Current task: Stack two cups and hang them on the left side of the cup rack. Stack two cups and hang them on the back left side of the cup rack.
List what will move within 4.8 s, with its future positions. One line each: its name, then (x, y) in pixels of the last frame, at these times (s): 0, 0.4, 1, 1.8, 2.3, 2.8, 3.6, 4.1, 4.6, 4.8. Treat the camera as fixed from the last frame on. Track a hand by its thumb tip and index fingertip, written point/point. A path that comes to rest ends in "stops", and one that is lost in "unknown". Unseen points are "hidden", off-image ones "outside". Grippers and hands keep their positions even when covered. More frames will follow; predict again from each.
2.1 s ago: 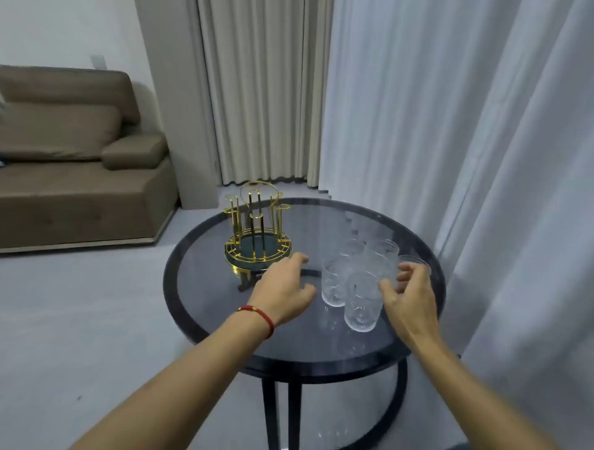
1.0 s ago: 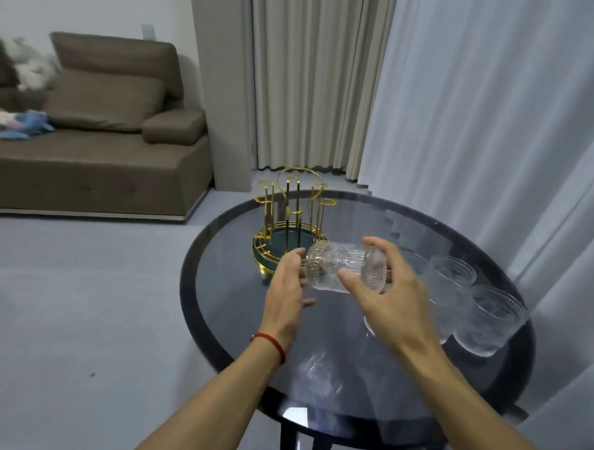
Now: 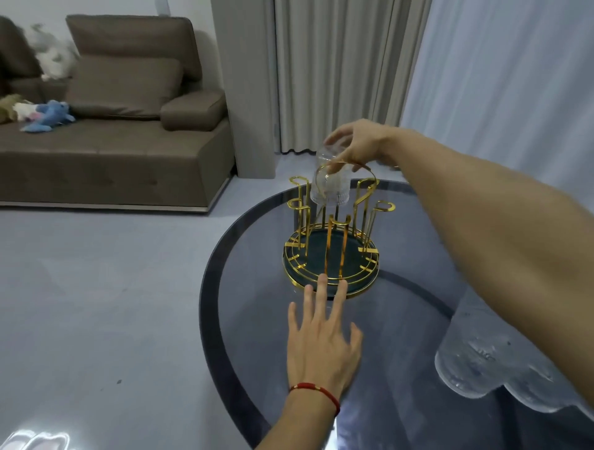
clear ribbed glass cup: (331, 176) (332, 192) stops
clear ribbed glass cup: (473, 354) (473, 354) (473, 354) (473, 354) (405, 344) (463, 238) (298, 165) (300, 199) stops
left hand: (354, 319)/(341, 277) (353, 319)/(342, 277) (352, 321)/(341, 278) (431, 368)/(430, 324) (415, 359)/(392, 314) (350, 319)/(329, 278) (351, 316)/(335, 271) (351, 315)/(334, 271) (350, 322)/(334, 279) (352, 326)/(335, 280)
right hand: (326, 172)/(325, 145) (340, 190)/(321, 167) (433, 220)/(419, 209) (457, 365)/(502, 314) (410, 375)/(424, 297) (492, 225)/(510, 211) (284, 144)/(298, 122) (291, 198)/(285, 168) (306, 181)/(301, 152) (370, 244)/(364, 225)

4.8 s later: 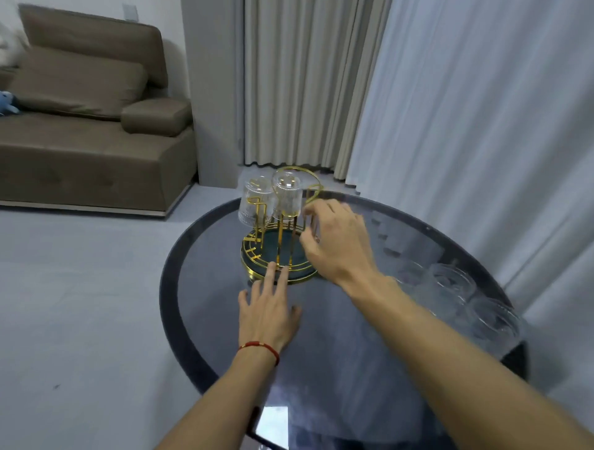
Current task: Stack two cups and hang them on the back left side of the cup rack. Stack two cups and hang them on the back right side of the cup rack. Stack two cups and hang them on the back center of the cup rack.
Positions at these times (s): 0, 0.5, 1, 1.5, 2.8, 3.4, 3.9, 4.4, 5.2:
clear ribbed glass cup: (489, 329) (489, 329) (485, 331) (431, 322) (331, 170) (314, 202) stops
clear ribbed glass cup: (434, 304) (434, 304) (434, 304) (434, 304) (434, 304) (434, 304) (434, 304) (432, 307) (360, 317)
left hand: (296, 302)/(284, 265) (348, 337)/(344, 300) (361, 341)/(356, 309) (408, 319)/(374, 287) (305, 297)/(289, 264) (305, 298)/(290, 264) (304, 299)/(291, 265) (327, 323)/(326, 281) (381, 313)/(345, 279)
right hand: (308, 228)/(305, 215) (465, 344)/(502, 316) (453, 334)/(495, 327) (403, 349)/(437, 286) (328, 151)/(350, 138) (310, 198)/(310, 173) (341, 199)/(342, 184) (404, 315)/(465, 299) (343, 343)/(368, 281)

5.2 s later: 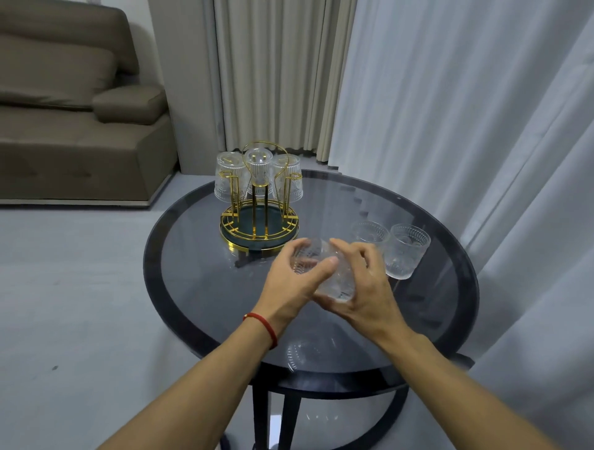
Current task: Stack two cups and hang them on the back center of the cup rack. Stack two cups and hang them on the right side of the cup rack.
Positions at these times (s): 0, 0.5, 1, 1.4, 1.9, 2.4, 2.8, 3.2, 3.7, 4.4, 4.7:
clear ribbed glass cup: (325, 270) (304, 241) (250, 146) (231, 177) (229, 194) stops
clear ribbed glass cup: (368, 238) (368, 238) (368, 238) (368, 238) (368, 238) (368, 238) (368, 238) (306, 268) (301, 260) (306, 164) (286, 177)
left hand: (339, 260)/(312, 238) (268, 221)/(286, 231) (274, 264)/(266, 234) (274, 263)/(265, 234) (273, 262)/(265, 233) (281, 277)/(279, 245) (289, 277)/(286, 246) (329, 271)/(305, 243) (299, 246)/(288, 243) (281, 261)/(265, 233) (282, 262)/(265, 234)
right hand: (311, 294)/(333, 239) (322, 235)/(328, 225) (251, 136)/(283, 108) (223, 166)/(243, 142) (222, 178)/(244, 165) (329, 228)/(343, 207) (348, 253)/(363, 223) (301, 293)/(304, 222) (315, 251)/(310, 244) (303, 156)/(329, 135) (282, 174)/(301, 148)

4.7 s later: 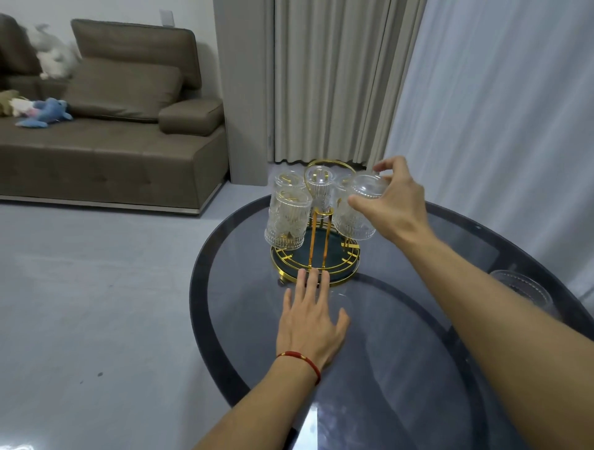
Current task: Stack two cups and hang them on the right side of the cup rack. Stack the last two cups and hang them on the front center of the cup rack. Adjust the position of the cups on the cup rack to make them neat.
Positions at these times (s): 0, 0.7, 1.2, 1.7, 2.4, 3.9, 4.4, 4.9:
clear ribbed glass cup: (360, 206) (358, 225) (366, 230) (366, 230) (366, 230) (366, 230) (361, 224) (365, 224)
clear ribbed glass cup: (522, 295) (522, 295) (522, 295) (492, 310) (371, 266) (322, 234) stops
left hand: (342, 303)/(322, 266) (346, 308)/(325, 268) (394, 331)/(382, 286) (395, 334)/(392, 309) (317, 274)/(337, 269) (352, 306)/(332, 275) (348, 305)/(332, 276) (347, 304)/(330, 275)
right hand: (351, 200)/(375, 169) (344, 224)/(371, 187) (473, 306)/(535, 279) (464, 313)/(504, 300) (376, 268)/(393, 247) (306, 219)/(324, 206) (349, 218)/(368, 186) (356, 213)/(362, 184)

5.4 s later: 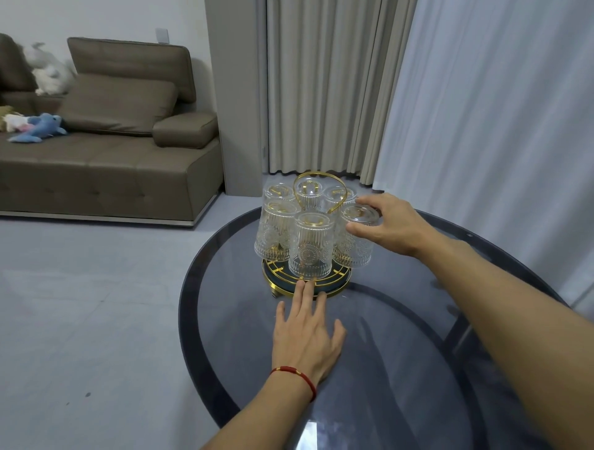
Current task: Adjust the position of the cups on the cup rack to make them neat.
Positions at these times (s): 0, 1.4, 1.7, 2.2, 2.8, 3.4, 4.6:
right hand: (347, 226)/(357, 199) (346, 175)/(339, 181) (356, 170)/(338, 193) (357, 171)/(341, 191) (308, 143)/(301, 179) (309, 140)/(303, 186) (306, 142)/(304, 181)

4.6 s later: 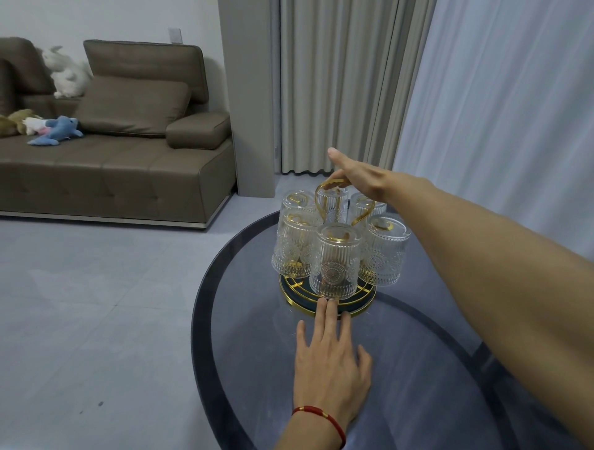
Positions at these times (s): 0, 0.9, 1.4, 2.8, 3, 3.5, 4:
right hand: (329, 147)/(324, 188) (307, 161)/(316, 201) (301, 162)/(307, 202) (370, 138)/(357, 183) (373, 156)/(360, 201) (375, 161)/(364, 199) (379, 161)/(368, 196)

